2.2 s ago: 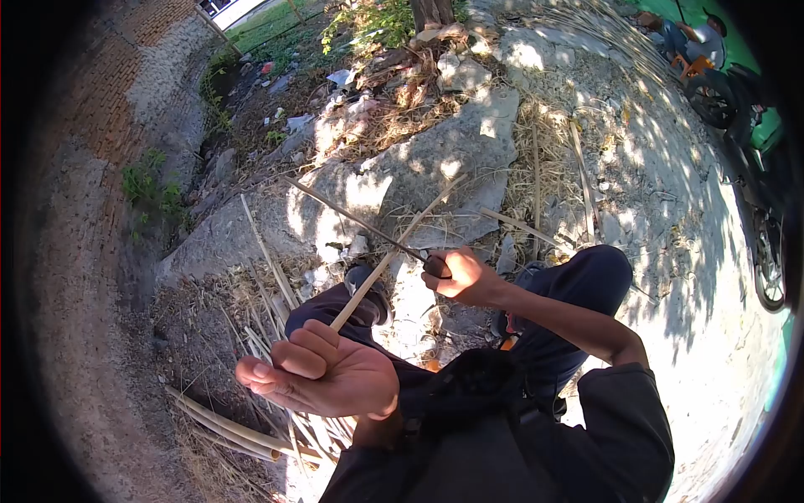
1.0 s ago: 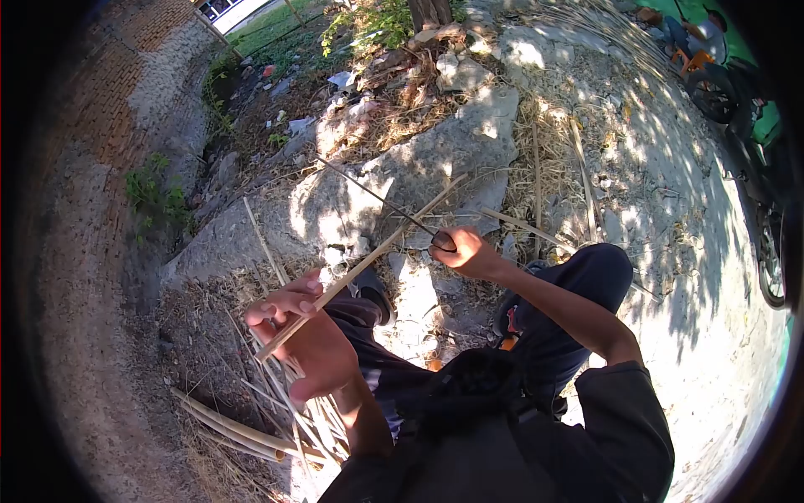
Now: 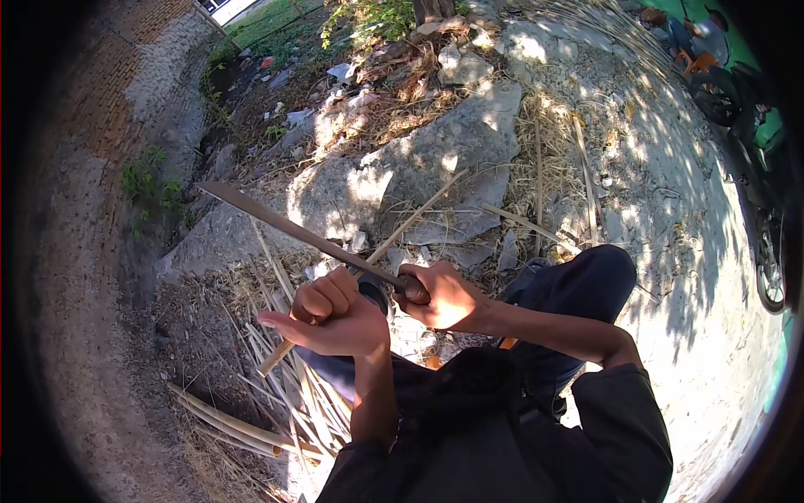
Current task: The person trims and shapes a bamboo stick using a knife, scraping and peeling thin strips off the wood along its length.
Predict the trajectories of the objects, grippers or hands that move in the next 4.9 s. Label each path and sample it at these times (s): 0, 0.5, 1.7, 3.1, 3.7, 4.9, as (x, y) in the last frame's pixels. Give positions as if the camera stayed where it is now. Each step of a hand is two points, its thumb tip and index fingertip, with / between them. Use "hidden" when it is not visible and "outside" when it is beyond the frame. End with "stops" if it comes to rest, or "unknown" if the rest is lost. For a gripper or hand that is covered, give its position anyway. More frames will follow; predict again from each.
thin bamboo stick: (378, 253) (376, 253) (368, 263) (352, 253) (346, 254) (370, 262)
long knife with curved wooden handle: (327, 246) (327, 245) (398, 200) (390, 210) (463, 208) (342, 252)
left hand: (253, 326)/(320, 325) (251, 324)/(314, 325) (258, 328)/(321, 326) (239, 314)/(296, 315) (235, 305)/(293, 311) (254, 316)/(314, 317)
right hand: (402, 301)/(406, 285) (402, 299)/(408, 286) (430, 245)/(440, 241) (443, 248)/(451, 242) (473, 232)/(482, 236) (408, 302)/(425, 294)

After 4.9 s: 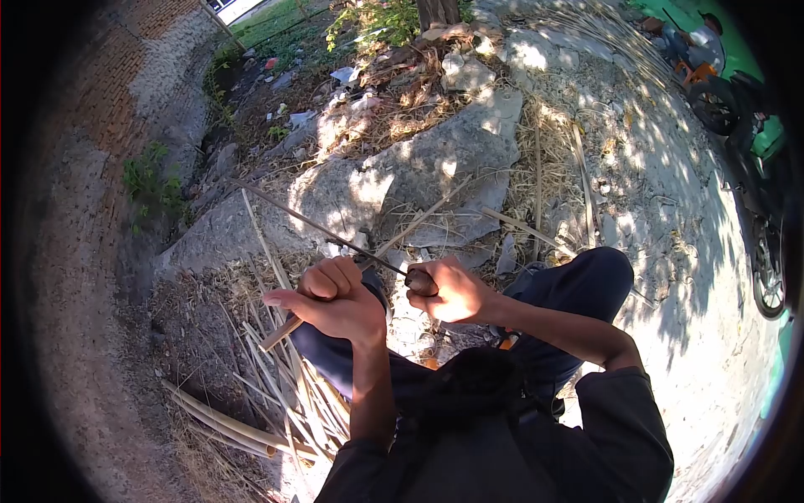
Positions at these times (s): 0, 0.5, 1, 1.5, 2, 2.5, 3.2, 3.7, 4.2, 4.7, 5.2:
thin bamboo stick: (379, 251) (371, 255) (359, 258) (360, 250) (352, 252) (349, 250) (332, 241) (313, 217) (311, 218) (307, 218) (300, 223)
long knife with curved wooden handle: (349, 245) (331, 245) (332, 244) (333, 241) (358, 217) (380, 209) (414, 203) (412, 208) (415, 214) (441, 221) (458, 223)
left hand: (263, 301)/(322, 305) (250, 306)/(310, 305) (245, 308)/(300, 305) (245, 298)/(300, 299) (241, 292)/(296, 292) (237, 287)/(292, 288) (201, 271)/(253, 279) (175, 225)/(225, 239) (174, 235)/(220, 244) (171, 237)/(217, 246) (169, 245)/(214, 251)
right hand: (412, 296)/(429, 288) (402, 292)/(412, 285) (398, 290)/(400, 276) (404, 290)/(409, 278) (414, 263)/(422, 253) (429, 252)/(434, 241) (448, 242)/(459, 245) (447, 241)/(455, 258) (451, 246)/(459, 257) (461, 239)/(470, 254) (472, 236)/(481, 256)

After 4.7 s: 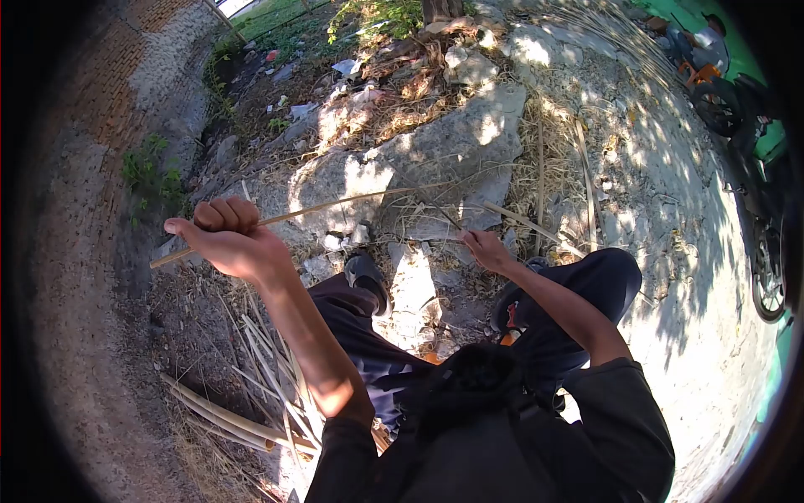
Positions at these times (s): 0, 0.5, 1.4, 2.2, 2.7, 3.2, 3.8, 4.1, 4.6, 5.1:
thin bamboo stick: (309, 209) (302, 214) (309, 203) (313, 221) (308, 218) (319, 222) (326, 229) (333, 224) stops
long knife with curved wooden handle: (443, 214) (460, 216) (478, 215) (473, 209) (398, 199) (342, 222) (343, 214) (332, 217) (350, 209) (379, 201)
left hand: (168, 229)/(216, 238) (167, 237)/(213, 243) (172, 209)/(213, 222) (173, 227)/(218, 248) (168, 251)/(221, 240) (176, 286)/(238, 254) (187, 304)/(249, 270) (187, 302)/(252, 271) (184, 299)/(247, 269) (181, 290)/(245, 263)
right hand: (463, 233)/(472, 248) (474, 230)/(483, 250) (487, 228)/(496, 252) (473, 237)/(484, 246) (428, 247)/(444, 249) (396, 253)/(414, 273) (395, 250)/(408, 266) (390, 251)/(405, 261) (399, 238)/(423, 257) (422, 230)/(435, 248)

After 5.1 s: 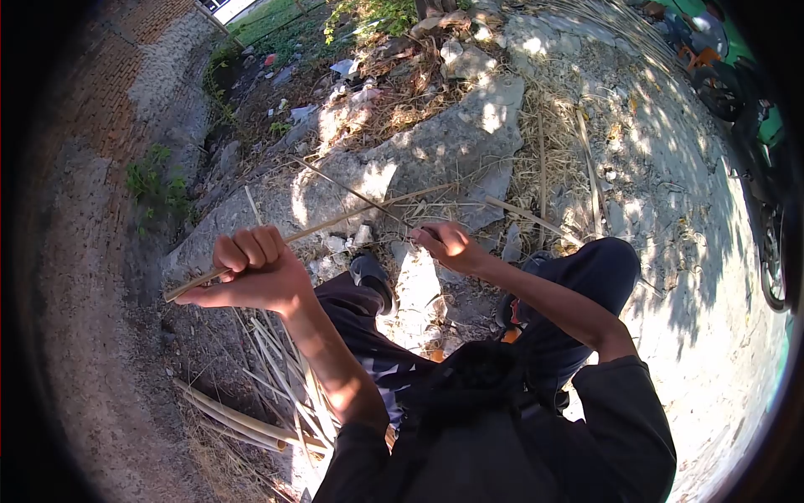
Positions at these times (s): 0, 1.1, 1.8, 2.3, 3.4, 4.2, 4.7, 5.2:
thin bamboo stick: (318, 228) (295, 233) (297, 235) (303, 234) (300, 232) (300, 219) (310, 119) (291, 162)
long knife with curved wooden handle: (372, 204) (391, 210) (413, 208) (414, 208) (445, 212) (463, 214) (466, 201) (464, 207)
left hand: (178, 302)/(236, 274) (175, 308)/(225, 277) (174, 307)/(223, 280) (175, 311)/(220, 281) (175, 309)/(218, 281) (164, 276)/(212, 250) (270, 164)/(248, 135) (313, 160)/(321, 157)
right hand: (415, 231)/(431, 248) (431, 254)/(440, 253) (445, 246)/(452, 242) (446, 248)/(452, 245) (462, 240)/(469, 238) (473, 237)/(483, 248) (472, 216)/(481, 232) (470, 219)/(480, 235)

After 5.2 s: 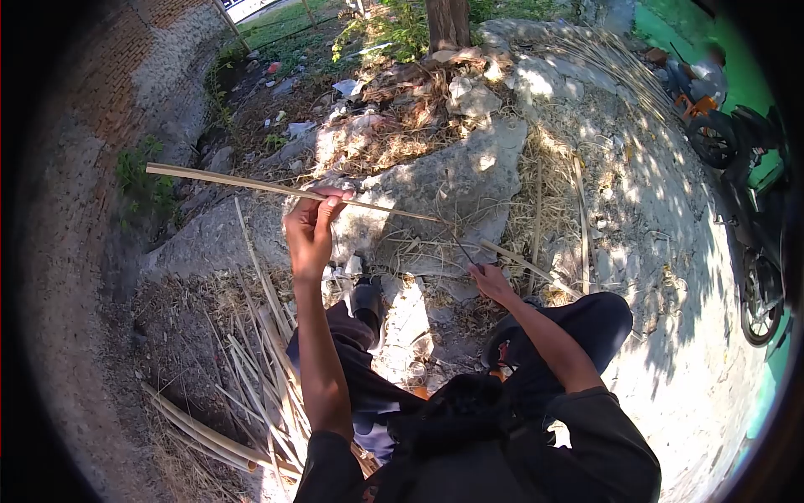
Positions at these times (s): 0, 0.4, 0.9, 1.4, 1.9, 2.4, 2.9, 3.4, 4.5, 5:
thin bamboo stick: (308, 195) (298, 196) (294, 201) (294, 204) (283, 211) (249, 212) (271, 192) (390, 127) (532, 174) (535, 164)
long knife with curved wooden handle: (465, 251) (455, 247) (468, 253) (476, 254) (476, 258) (455, 224) (442, 155) (496, 145) (583, 147) (585, 151)
left hand: (332, 196)/(340, 194) (325, 196)/(334, 193) (316, 200)/(322, 196) (312, 201)/(317, 197) (292, 205)/(299, 201) (273, 212)/(271, 203) (308, 212)/(306, 194) (435, 193)/(438, 173) (463, 272)/(468, 263) (459, 268)/(468, 264)
right hand: (469, 265)/(477, 281) (459, 258)/(469, 274) (473, 263)/(480, 286) (481, 267)/(488, 286) (481, 273)/(493, 292) (461, 237)/(464, 253) (446, 241)/(454, 238) (464, 258)/(467, 243) (549, 163)/(552, 170) (556, 152)/(557, 157)

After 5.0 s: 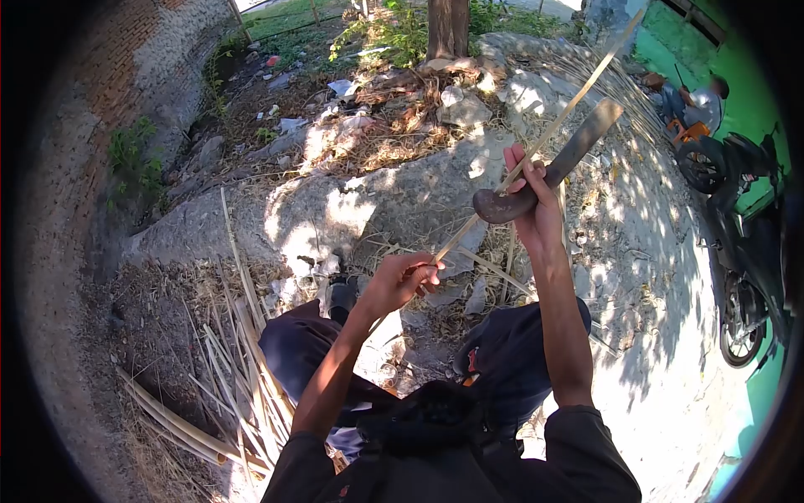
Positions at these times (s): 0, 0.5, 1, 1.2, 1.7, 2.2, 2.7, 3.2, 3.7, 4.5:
thin bamboo stick: (513, 174) (524, 173) (530, 170) (540, 166) (547, 149) (467, 135) (341, 149) (290, 211) (234, 272) (262, 293)
long knife with curved wooden handle: (563, 163) (567, 164) (564, 165) (566, 162) (570, 149) (515, 132) (427, 156) (403, 184) (390, 199) (358, 261)
left hand: (431, 270)/(441, 267) (427, 265)/(430, 256) (425, 262)/(421, 252) (424, 260)/(418, 249) (423, 254)/(412, 249) (419, 261)/(399, 223) (378, 216)/(370, 182) (334, 244)/(334, 237) (284, 274)/(281, 265) (316, 283)/(310, 278)
right hand: (533, 163)/(535, 168) (542, 158)/(541, 166) (537, 162)/(539, 169) (535, 164)/(539, 167) (519, 173)/(534, 175) (441, 215)/(461, 210) (402, 253)/(417, 248) (396, 259)/(407, 256) (400, 275)/(413, 273) (388, 309)/(409, 321)

